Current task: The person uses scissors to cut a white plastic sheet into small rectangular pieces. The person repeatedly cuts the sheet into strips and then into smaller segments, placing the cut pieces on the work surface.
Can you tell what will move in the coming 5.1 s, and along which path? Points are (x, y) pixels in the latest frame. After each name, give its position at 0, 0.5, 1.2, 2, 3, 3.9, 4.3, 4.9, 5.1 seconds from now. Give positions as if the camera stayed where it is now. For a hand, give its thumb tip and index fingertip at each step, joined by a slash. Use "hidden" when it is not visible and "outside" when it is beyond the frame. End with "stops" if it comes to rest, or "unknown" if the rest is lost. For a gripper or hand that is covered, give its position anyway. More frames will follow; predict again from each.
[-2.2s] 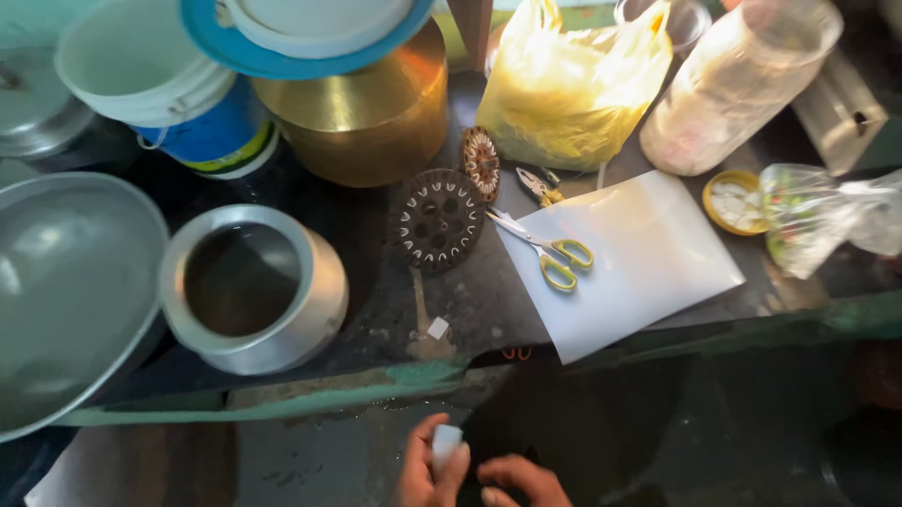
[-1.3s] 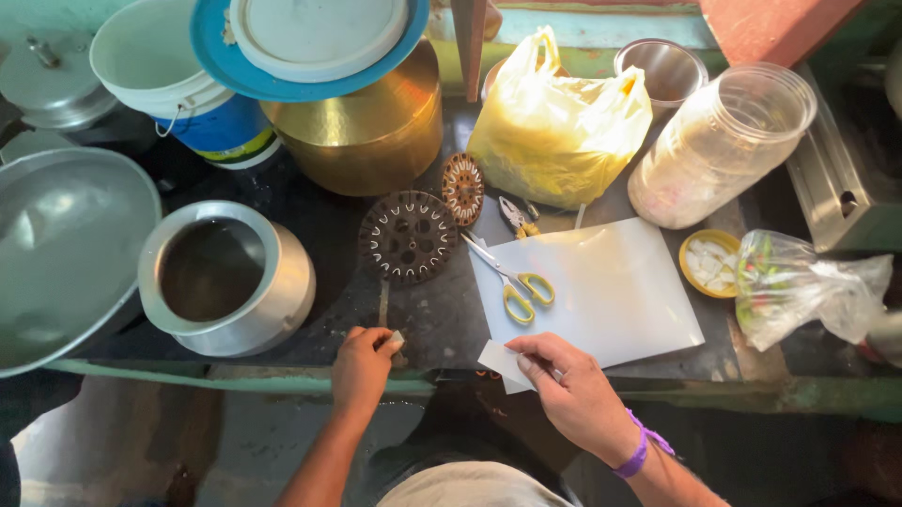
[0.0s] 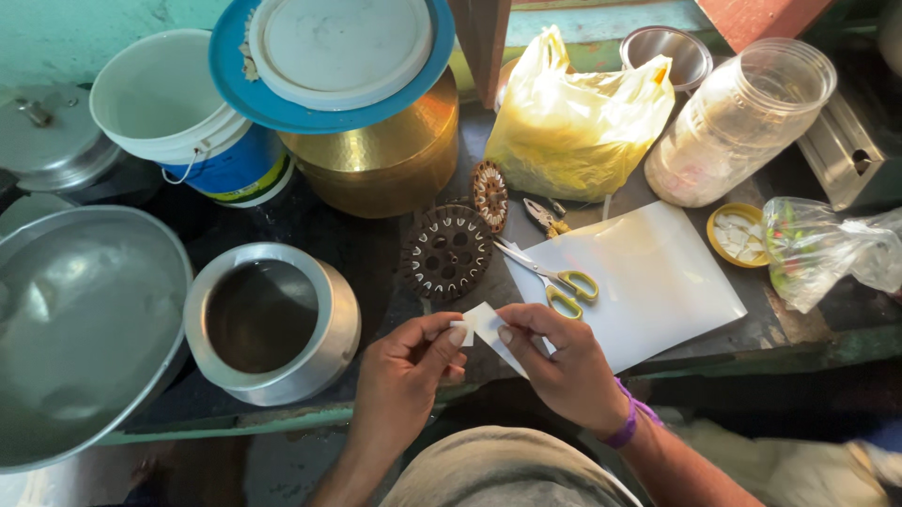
yellow-handled scissors: (550, 279) (550, 279) (550, 279) (550, 279) (550, 279) (592, 349) (521, 404) (508, 400) (509, 400)
long white plastic strip: (503, 339) (501, 334) (517, 321) (533, 304) (527, 306) (500, 315) (514, 298) (516, 310) (516, 310)
small white plastic piece: (461, 334) (484, 348) (489, 338) (498, 325) (479, 334) (443, 353) (458, 333) (461, 346) (461, 347)
left hand: (458, 335)/(464, 323) (476, 343)/(481, 342) (483, 350)/(494, 359) (496, 348)/(505, 343) (473, 349)/(480, 351) (448, 366)/(454, 368) (459, 348)/(462, 352) (465, 359)/(469, 362) (466, 360)/(470, 362)
right hand: (506, 338)/(497, 322) (517, 329)/(498, 316) (512, 356)/(509, 328) (522, 345)/(514, 337) (543, 353)/(539, 349) (606, 397)/(582, 359) (520, 449)/(519, 426) (508, 438)/(499, 418) (510, 438)/(503, 422)

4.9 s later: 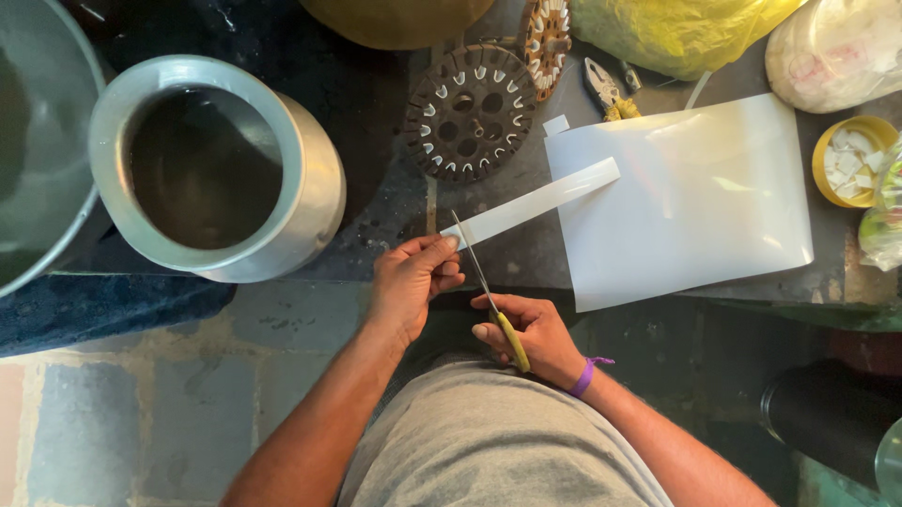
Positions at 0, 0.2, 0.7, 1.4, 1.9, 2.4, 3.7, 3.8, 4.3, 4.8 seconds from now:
yellow-handled scissors: (492, 303) (493, 303) (493, 294) (469, 229) (466, 217) (468, 241) (500, 297) (491, 280) (585, 228) (610, 220)
long white plastic strip: (533, 203) (533, 203) (537, 204) (563, 182) (563, 182) (554, 192) (546, 211) (539, 211) (562, 208) (559, 215)
small white plastic piece: (452, 238) (453, 239) (456, 238) (432, 241) (423, 234) hidden hidden hidden hidden hidden
left hand: (450, 240)/(454, 242) (451, 241)/(454, 243) (452, 242)/(456, 244) (433, 242)/(433, 245) (428, 237)/(414, 247) (425, 247)/(435, 241) (458, 237)/(459, 235) (453, 230)/(446, 213) (481, 230)/(464, 191) (467, 215)/(487, 213)
right hand: (479, 332)/(473, 306) (481, 331)/(476, 311) (478, 322)/(474, 302) (503, 255)/(497, 203) (500, 225)/(488, 195) (505, 225)/(487, 207) (509, 260)/(496, 251) (508, 265)/(504, 233) (500, 249)/(532, 226) (522, 239)/(550, 217)

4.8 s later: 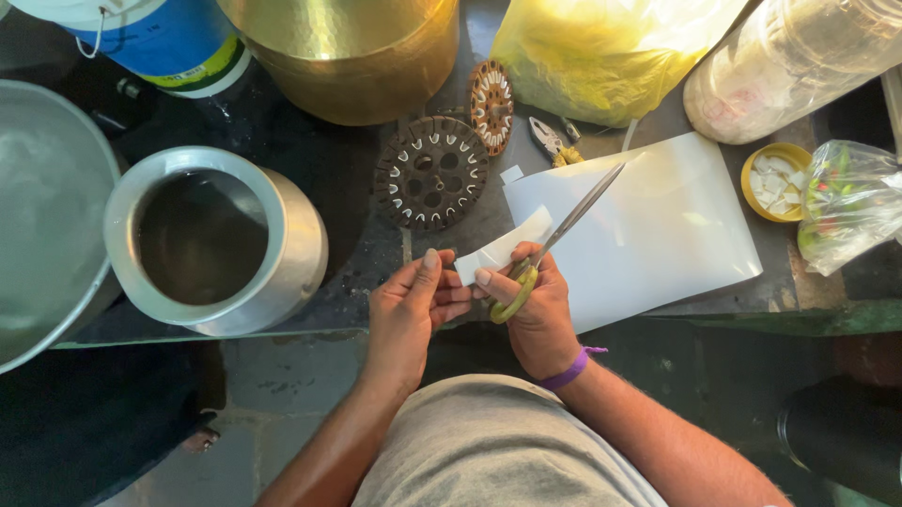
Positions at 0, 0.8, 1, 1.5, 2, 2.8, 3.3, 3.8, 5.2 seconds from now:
yellow-handled scissors: (547, 246) (536, 247) (536, 246) (527, 250) (489, 296) (484, 316) (471, 318) (472, 324) (443, 248)
long white plastic strip: (505, 248) (496, 245) (497, 243) (493, 244) (477, 236) (499, 232) stops
small white plastic piece: hidden (457, 267) (457, 266) (450, 268) (410, 258) (435, 254) (437, 256) (437, 258) (402, 293)
left hand: (435, 259)/(456, 256) (454, 274)/(463, 265) (452, 274)/(463, 263) (444, 277)/(454, 270) (408, 260)/(408, 261) (429, 255)/(432, 254) (429, 258)/(433, 257) (429, 260)/(434, 258) (396, 295)/(394, 271)
right hand: (487, 274)/(511, 252) (483, 274)/(503, 252) (484, 271)/(504, 251) (477, 278)/(498, 257) (468, 323)/(470, 289) (468, 340)/(461, 325) (456, 349)/(450, 329) (456, 351)/(454, 339) (479, 256)/(464, 234)

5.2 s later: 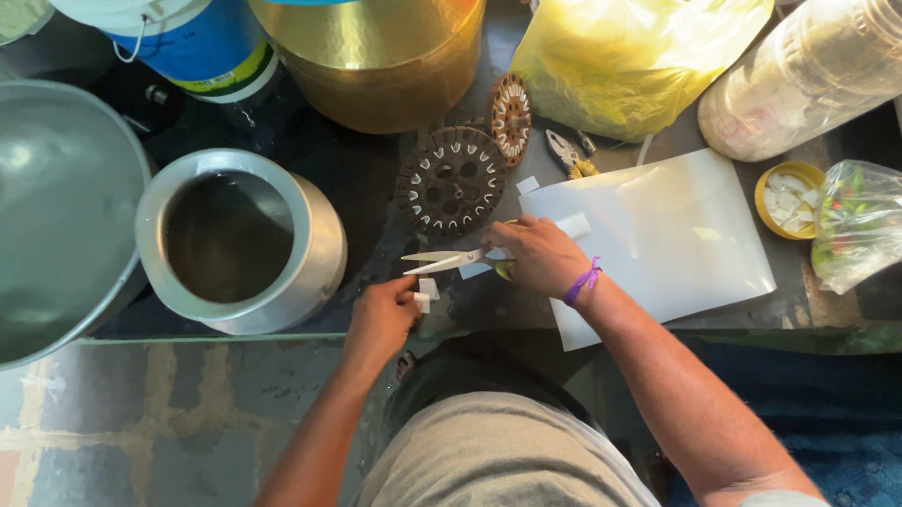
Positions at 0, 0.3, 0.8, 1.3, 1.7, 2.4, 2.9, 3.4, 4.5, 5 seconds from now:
yellow-handled scissors: (465, 259) (467, 292) (460, 288) (466, 276) (543, 269) (535, 265) (537, 267) (543, 277) (479, 326) (479, 325)
long white plastic strip: (527, 245) (468, 275) (478, 266) (485, 257) (507, 257) (503, 263) (505, 264) (494, 266) (501, 246) (502, 253)
small white plastic piece: (421, 301) (437, 287) (426, 277) (449, 281) (469, 285) (466, 283) (466, 282) (460, 277) (446, 268) (449, 274)
left hand: (416, 303)/(414, 279) (430, 296)/(432, 277) (419, 291)/(420, 270) (430, 285)/(424, 263) (462, 286)/(460, 271) (461, 290)/(467, 284) (459, 291)/(467, 280) (453, 283)/(458, 276) (440, 272)/(442, 269) (442, 277)/(446, 276)
right hand: (501, 268)/(486, 246) (502, 289)/(484, 262) (494, 285)/(488, 259) (491, 286)/(501, 255) (487, 291)/(507, 272) (491, 287)/(507, 269) (489, 289)/(509, 270) (501, 304)/(512, 282) (465, 353)/(461, 340) (465, 350)/(463, 340)

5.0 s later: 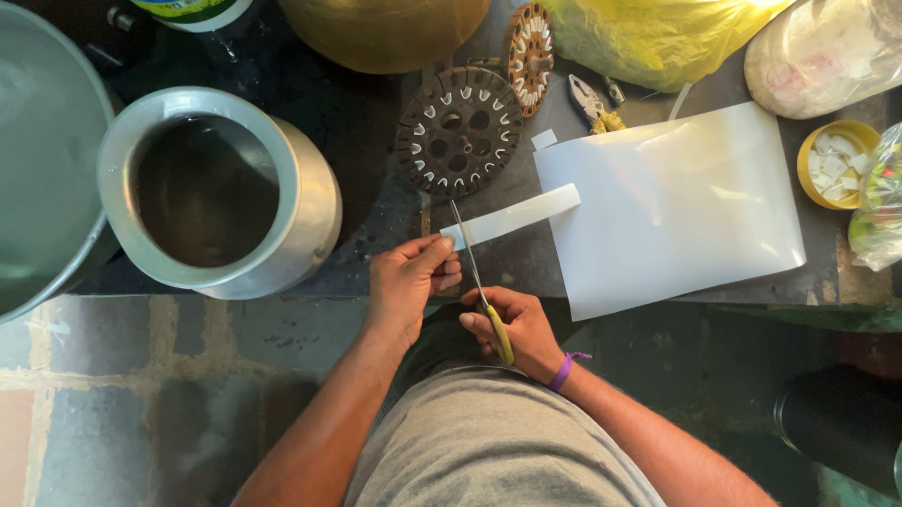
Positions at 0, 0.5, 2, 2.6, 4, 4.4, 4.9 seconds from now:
yellow-handled scissors: (482, 293) (483, 291) (535, 211) (571, 217) (554, 222) (569, 232) (569, 233)
long white plastic strip: (512, 217) (523, 218) (485, 209) (532, 206) (496, 229) (530, 228) (531, 226)
small white plastic piece: (452, 237) (447, 239) (457, 223) (480, 236) hidden (488, 248) (485, 249)
left hand: (446, 240)/(449, 239) (441, 243)/(445, 241) (457, 226)/(450, 200) (474, 241)/(476, 224) (459, 250)/(474, 253) (470, 252)/(487, 245) (478, 257)/(487, 243)
right hand: (466, 319)/(464, 307) (467, 315)/(469, 303) (513, 231)/(539, 191) (503, 245)/(527, 222) (497, 252)/(517, 227) (512, 254)/(534, 233) (511, 257)/(532, 234)

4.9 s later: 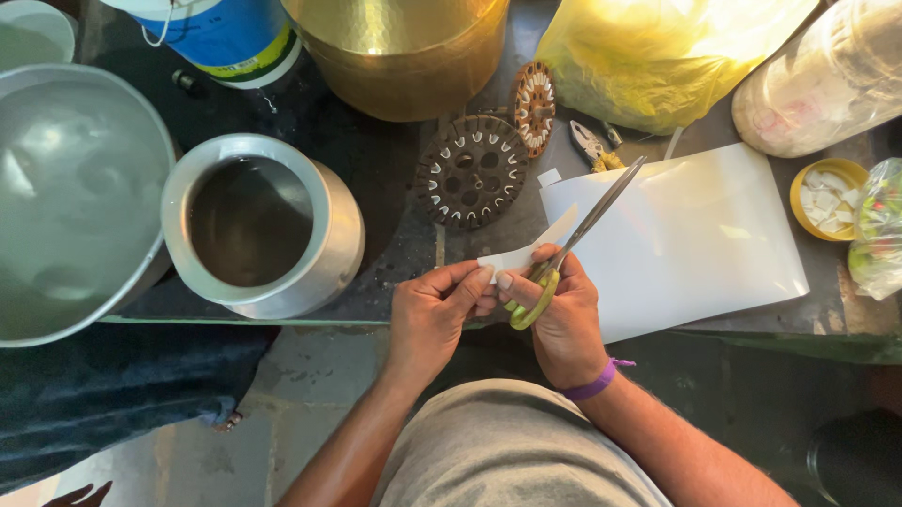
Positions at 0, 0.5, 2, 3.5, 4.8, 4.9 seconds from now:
yellow-handled scissors: (565, 251) (560, 252) (516, 323) (509, 236) (566, 215) (565, 214)
long white plastic strip: (533, 248) (528, 249) (528, 237) (507, 251) (519, 214) (520, 214)
small white plastic piece: (489, 268) (487, 269) (484, 254) (439, 283) (479, 237) (479, 236)
left hand: (483, 275)/(492, 263) (480, 275)/(489, 265) (478, 255)/(481, 252) (435, 286)/(432, 252) (476, 240)/(474, 220) (474, 241)/(471, 218)
right hand: (513, 274)/(532, 253) (511, 274)/(529, 254) (499, 349)/(499, 333) (529, 249)/(520, 223) (504, 244)/(526, 224) (506, 242)/(527, 222)

